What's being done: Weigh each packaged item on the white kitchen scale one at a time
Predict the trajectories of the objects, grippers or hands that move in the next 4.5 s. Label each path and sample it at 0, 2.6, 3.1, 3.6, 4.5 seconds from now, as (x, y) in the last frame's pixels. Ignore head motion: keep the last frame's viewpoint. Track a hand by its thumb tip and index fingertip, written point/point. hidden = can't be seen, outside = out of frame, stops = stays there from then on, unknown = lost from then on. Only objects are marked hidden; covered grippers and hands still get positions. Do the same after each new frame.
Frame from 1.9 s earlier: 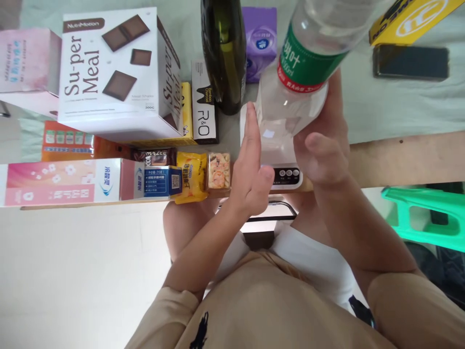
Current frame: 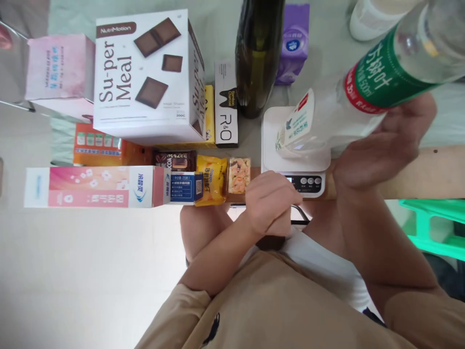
clear plastic bottle with green label: (352, 94) outside outside outside outside
left hand: (288, 193)/(295, 208) (280, 217)/(271, 215) (299, 234)/(276, 225) (286, 266)/(289, 242) (284, 242)/(278, 231)
right hand: (419, 143)/(405, 93) outside (19, 200)/outside unknown

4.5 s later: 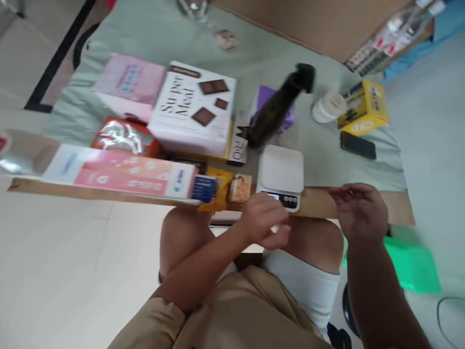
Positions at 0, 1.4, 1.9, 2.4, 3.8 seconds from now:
yellow WATER box: (363, 109) hidden (329, 143) (313, 152) (303, 147)

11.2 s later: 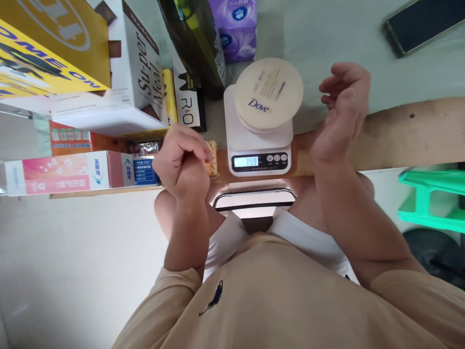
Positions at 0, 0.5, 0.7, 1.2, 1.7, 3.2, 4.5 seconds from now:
round Dove jar: (268, 96) (268, 96) (268, 96) (268, 96) (268, 96) outside outside
left hand: (202, 142)/(204, 156) (216, 141)/(187, 115) (190, 128)/(198, 126) (203, 145)/(206, 162) (203, 144)/(205, 163) (231, 150)/(251, 135) (164, 83)/(176, 86)
right hand: (344, 90)/(326, 72) (344, 92)/(329, 68) (338, 91)/(325, 66) (333, 96)/(322, 70) (328, 104)/(322, 72) (290, 49)/outside unknown

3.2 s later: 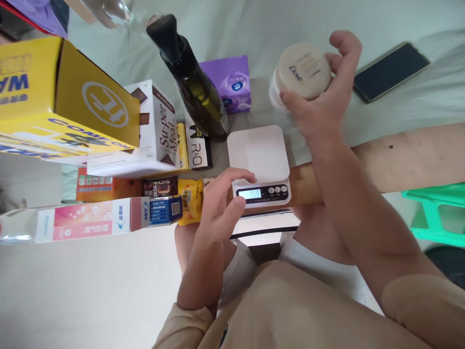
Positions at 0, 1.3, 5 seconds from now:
round Dove jar: (301, 77) (271, 70) (271, 70)
left hand: (242, 200)/(257, 181) (189, 152)/(196, 149) (205, 149)/(227, 131)

